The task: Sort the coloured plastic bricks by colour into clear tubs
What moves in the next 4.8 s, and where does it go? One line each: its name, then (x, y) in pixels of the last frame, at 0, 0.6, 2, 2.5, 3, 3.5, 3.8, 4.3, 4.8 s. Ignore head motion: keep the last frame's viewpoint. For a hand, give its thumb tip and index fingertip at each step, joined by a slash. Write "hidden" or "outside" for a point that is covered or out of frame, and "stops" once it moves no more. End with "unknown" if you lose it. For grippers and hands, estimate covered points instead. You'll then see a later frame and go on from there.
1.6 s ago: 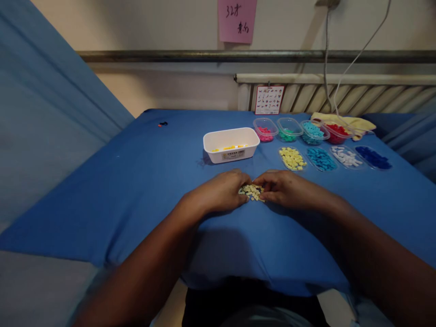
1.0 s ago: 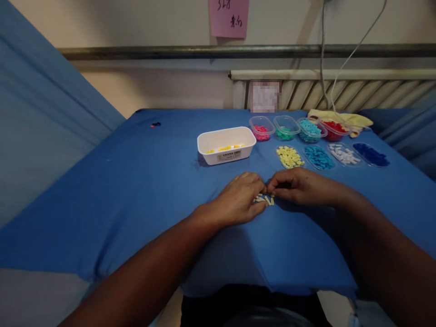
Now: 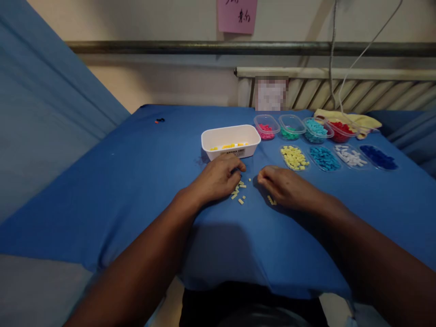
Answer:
white plastic tub: (231, 143) (231, 143) (231, 143) (231, 143) (229, 142) (214, 141) stops
small bunch of pale yellow bricks: (239, 191) (240, 190) (247, 191) (255, 196) stops
bright yellow bricks: (229, 145) (229, 145) (229, 145) (229, 145) (230, 145) (216, 145) stops
left hand: (238, 175)/(246, 174) (241, 173)/(250, 173) (258, 162)/(268, 173) (261, 163)/(274, 173) (219, 153)/(218, 147) (254, 180)/(243, 139) (251, 187)/(239, 152) (245, 183)/(235, 151) (247, 185)/(238, 151)
right hand: (260, 181)/(261, 187) (275, 162)/(279, 179) unknown

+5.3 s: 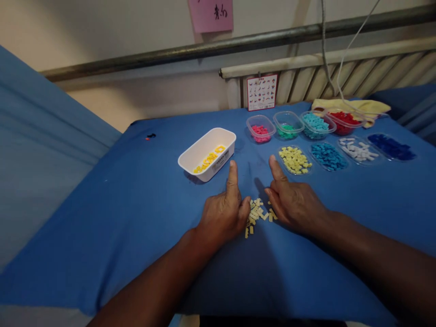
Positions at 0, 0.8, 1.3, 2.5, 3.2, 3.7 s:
white plastic tub: (208, 153) (208, 153) (208, 153) (208, 153) (211, 154) (246, 159)
small bunch of pale yellow bricks: (257, 213) (257, 213) (257, 213) (254, 195) (249, 203) (249, 203)
left hand: (247, 200)/(232, 164) (246, 204)/(232, 169) (247, 202)/(237, 170) (267, 231)/(256, 193) (208, 169)/(205, 172) (224, 169)/(225, 169)
right hand: (268, 192)/(272, 157) (263, 203)/(267, 168) (265, 200)/(261, 171) (263, 183)/(251, 179) (272, 181)/(262, 179) (273, 176)/(268, 165)

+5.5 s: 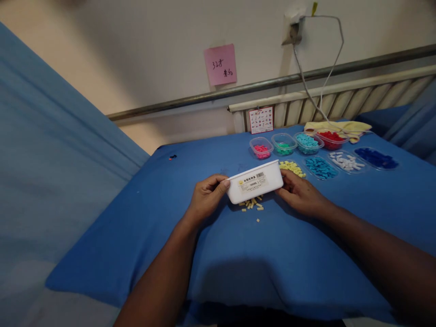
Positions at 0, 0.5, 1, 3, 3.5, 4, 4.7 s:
white plastic tub: (255, 182) (255, 182) (254, 182) (200, 150) (190, 162) stops
bright yellow bricks: (245, 197) (245, 197) (245, 197) (245, 197) (245, 197) (245, 197) (261, 194)
left hand: (230, 182)/(232, 185) (231, 181)/(232, 185) (230, 181)/(231, 186) (188, 164)/(190, 170) (193, 176)/(194, 168) (219, 177)/(218, 167) (277, 220)/(277, 191)
right hand: (275, 189)/(270, 174) (275, 189)/(269, 174) (274, 190)/(269, 176) (280, 181)/(273, 186) (276, 189)/(272, 194) (294, 171)/(302, 164) (285, 178)/(300, 169)

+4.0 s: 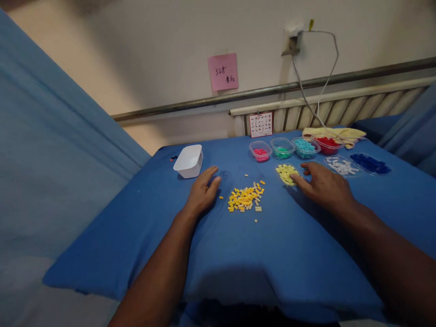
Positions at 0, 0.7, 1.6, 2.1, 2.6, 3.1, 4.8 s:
white plastic tub: (189, 161) (189, 161) (189, 161) (189, 161) (189, 161) (189, 161) (199, 159)
bright yellow bricks: (244, 197) (259, 196) (227, 207) (227, 207) (227, 207) (227, 207) (212, 202)
clear plastic lid: (287, 174) (285, 174) (252, 188) (244, 185) (245, 182) (248, 173) (178, 199)
large bunch of pale yellow bricks: (287, 174) (285, 174) (252, 191) (243, 194) (245, 200) (245, 200) (254, 211)
left hand: (218, 179)/(218, 169) (274, 220)/(274, 193) (230, 181)/(230, 173) (229, 182)/(230, 179) (231, 183)/(231, 180) (240, 186)/(238, 180) (265, 210)/(263, 195)
right hand: (291, 174)/(299, 167) (282, 180)/(297, 172) (261, 199)/(260, 176) (258, 195)/(253, 176) (264, 187)/(252, 175) (264, 183)/(257, 161) (202, 166)/(204, 163)

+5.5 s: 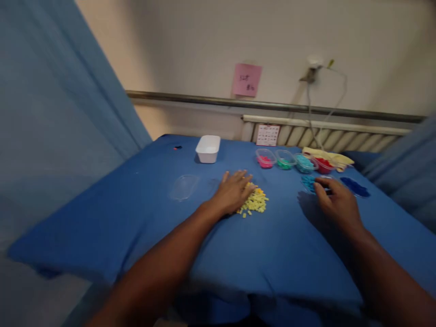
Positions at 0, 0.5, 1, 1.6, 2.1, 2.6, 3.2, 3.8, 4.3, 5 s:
bright yellow bricks: (258, 193) (245, 193) stops
clear plastic lid: (309, 183) (320, 182) (281, 178) (276, 176) (208, 159) (191, 168) (188, 181) stops
teal bricks: (309, 183) (319, 182) (276, 181) (273, 182) stops
clear plastic lid: (337, 185) (337, 185) (337, 185) (337, 185) (337, 181) (337, 187) (320, 184) (294, 180) (243, 177) (194, 173)
white bricks: (337, 185) (337, 185) (337, 185) (337, 185) (336, 181) (336, 187) (313, 191) (283, 197) (279, 196) (279, 196)
clear plastic lid: (355, 187) (355, 187) (355, 187) (355, 187) (355, 187) (355, 187) (355, 187) (355, 187) (355, 187) (346, 181)
dark blue bricks: (355, 187) (355, 187) (355, 187) (355, 187) (355, 187) (355, 187) (355, 187) (355, 187) (355, 187) (344, 181)
left hand: (254, 188)/(252, 179) (258, 192)/(257, 181) (248, 184)/(247, 176) (252, 179)/(248, 166) (199, 156)/(197, 150) (184, 165)/(184, 161) (188, 172)/(192, 169) (201, 181)/(196, 174) unknown
right hand: (315, 186)/(313, 181) (307, 186)/(318, 187) (283, 192)/(280, 176) (281, 192)/(274, 179) (334, 185)/(338, 186) (330, 191)/(336, 197) unknown

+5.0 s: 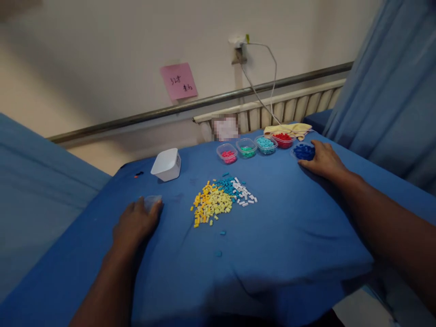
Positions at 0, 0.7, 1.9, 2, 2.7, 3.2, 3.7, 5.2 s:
bright yellow bricks: (202, 203) (202, 203) (202, 203) (202, 203) (209, 190) (209, 191) (206, 196) hidden
large bunch of pale yellow bricks: (217, 202) (221, 205) (216, 208) (216, 208) (220, 214) (223, 218) (220, 220) (231, 210)
clear plastic lid: (151, 203) (134, 222) hidden hidden hidden hidden hidden hidden
white bricks: (243, 193) (243, 193) hidden hidden (251, 199) (247, 205) stops
clear plastic lid: (305, 153) (220, 183) (150, 208) (151, 207) (144, 216) (144, 216) (150, 206) (136, 214)
dark blue bricks: (305, 153) (223, 191) (222, 190) (218, 191) (245, 191) (229, 196) (227, 199) (236, 196)
left hand: (164, 201)/(151, 203) (241, 247)/(232, 210) (163, 211)/(144, 204) (170, 208)/(151, 199) (253, 192)/(246, 184) (215, 204)/(216, 199) (159, 202)/(151, 198) (227, 192)/(222, 181)
right hand: (298, 161)/(309, 142) (239, 192)/(221, 184) (230, 203)/(223, 189) (227, 212)/(219, 196) (249, 174)/(249, 182) (248, 179)/(258, 188) (247, 182)/(254, 191) (234, 162)/(236, 164)

